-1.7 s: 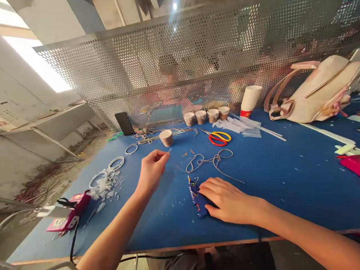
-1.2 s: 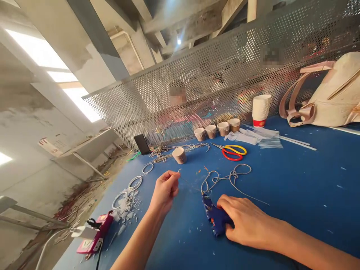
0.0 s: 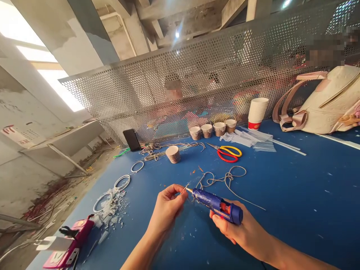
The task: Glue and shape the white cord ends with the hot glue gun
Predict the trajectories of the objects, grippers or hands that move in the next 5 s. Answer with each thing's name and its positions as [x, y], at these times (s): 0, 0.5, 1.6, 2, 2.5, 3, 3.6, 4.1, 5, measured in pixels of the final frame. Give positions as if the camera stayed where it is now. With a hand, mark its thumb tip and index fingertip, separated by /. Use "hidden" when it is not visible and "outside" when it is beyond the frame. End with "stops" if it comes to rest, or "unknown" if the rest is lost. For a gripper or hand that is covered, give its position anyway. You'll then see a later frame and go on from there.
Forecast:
blue hot glue gun: [217, 205] [215, 208] [217, 206] [216, 205] [218, 206] [216, 206] [217, 207] [216, 209] [214, 213]
left hand: [189, 190]/[184, 197] [190, 192]/[184, 197] [190, 196]/[183, 198] stops

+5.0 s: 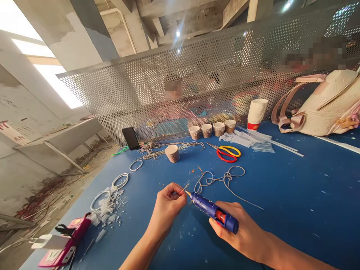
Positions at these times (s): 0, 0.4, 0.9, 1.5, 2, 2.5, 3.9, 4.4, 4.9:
blue hot glue gun: [214, 211] [215, 211] [215, 211] [215, 217] [216, 200] [203, 195] [211, 191] [213, 193] [212, 195]
short white cord piece: [184, 188] [185, 188] [185, 188] [174, 180] [175, 183] [175, 186] [184, 186] stops
left hand: [188, 196]/[183, 198] [188, 197]/[183, 198] [188, 195]/[182, 198] [179, 186]/[172, 191] [179, 189]/[176, 192] [179, 194]/[174, 196] [186, 190]/[183, 193] stops
right hand: [212, 217]/[222, 228] [212, 217]/[222, 227] [211, 215]/[224, 225] [216, 222]/[223, 227] [212, 207]/[216, 212] [199, 202]/[210, 209] [206, 197]/[212, 208] [208, 199]/[220, 212] [209, 202]/[223, 214]

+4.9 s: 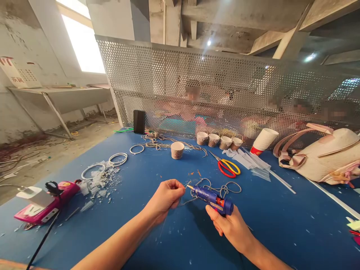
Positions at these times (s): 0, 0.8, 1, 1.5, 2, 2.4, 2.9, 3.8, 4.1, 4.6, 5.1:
blue hot glue gun: [213, 200] [216, 199] [213, 200] [218, 200] [215, 203] [206, 239] [207, 234] [202, 230] stops
short white cord piece: [186, 186] [185, 186] [186, 186] [185, 186] [184, 182] [181, 176] [181, 176] [185, 181] [183, 180] [183, 177] [182, 175]
left hand: [188, 190]/[182, 192] [188, 190]/[182, 191] [188, 190]/[182, 192] [188, 190]/[182, 192] [186, 187]/[179, 189] [182, 181]/[176, 184] [182, 181]/[176, 183] [189, 186]/[181, 189] [188, 188]/[181, 189] [185, 185]/[179, 185] [183, 178]/[176, 183]
right hand: [206, 205]/[216, 221] [208, 205]/[219, 223] [207, 206]/[218, 223] [210, 204]/[220, 223] [208, 210]/[218, 225] [208, 246]/[209, 239] [213, 239]/[208, 232] [185, 188]/[183, 187] [182, 185]/[183, 186] [183, 183]/[182, 187] [184, 182]/[183, 187]

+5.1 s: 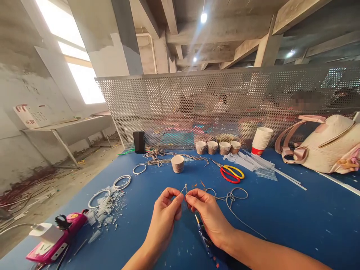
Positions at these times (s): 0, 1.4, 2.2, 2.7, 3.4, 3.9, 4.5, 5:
short white cord piece: [183, 189] [184, 190] [186, 192] [190, 192] [183, 188] [185, 189] [186, 197] [188, 196]
left hand: [184, 192]/[179, 198] [185, 193]/[182, 199] [187, 198]/[183, 203] [192, 198]/[188, 204] [179, 195]/[180, 198] [181, 196]/[182, 197] [186, 198]/[182, 202] [186, 198]/[184, 205]
right hand: [186, 196]/[186, 201] [187, 193]/[189, 197] [187, 195]/[188, 195] [190, 188]/[192, 190] [189, 193]/[190, 194] [187, 196]/[191, 201] [187, 195]/[189, 198] [192, 200]/[192, 206]

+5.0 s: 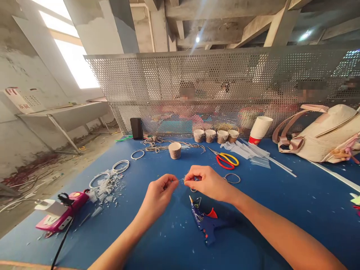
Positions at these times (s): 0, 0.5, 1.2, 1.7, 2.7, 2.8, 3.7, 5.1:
short white cord piece: [182, 179] [183, 192] [180, 189] [173, 177] [171, 177] [172, 177] [178, 182] [177, 183]
left hand: [179, 181]/[178, 187] [181, 191]/[178, 196] [178, 189]/[174, 195] [172, 181]/[169, 186] [170, 181]/[168, 187] [173, 182]/[169, 188] [179, 184]/[176, 190] [177, 186]/[175, 193]
right hand: [186, 183]/[185, 188] [182, 186]/[182, 189] [179, 186]/[179, 188] [177, 181]/[173, 184] [176, 183]/[172, 187] [176, 183]/[173, 186] [181, 181]/[176, 181] [183, 177]/[178, 178]

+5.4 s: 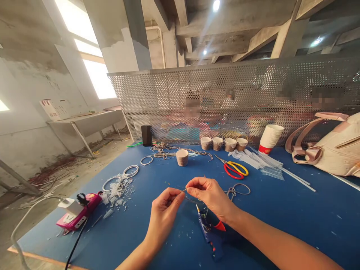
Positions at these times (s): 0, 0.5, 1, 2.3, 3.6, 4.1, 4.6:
short white cord piece: [184, 191] [187, 197] [187, 193] [189, 188] [190, 179] [191, 179] [193, 182]
left hand: [186, 193]/[184, 201] [186, 196]/[180, 201] [184, 197]/[186, 206] [189, 189]/[182, 194] [190, 176]/[185, 183] [190, 179]/[183, 182] [189, 184]/[188, 191]
right hand: [185, 190]/[186, 191] [192, 193]/[189, 198] [196, 189]/[192, 195] [194, 185]/[192, 190] [191, 175]/[190, 182] [197, 178]/[192, 179] [195, 182]/[199, 188]

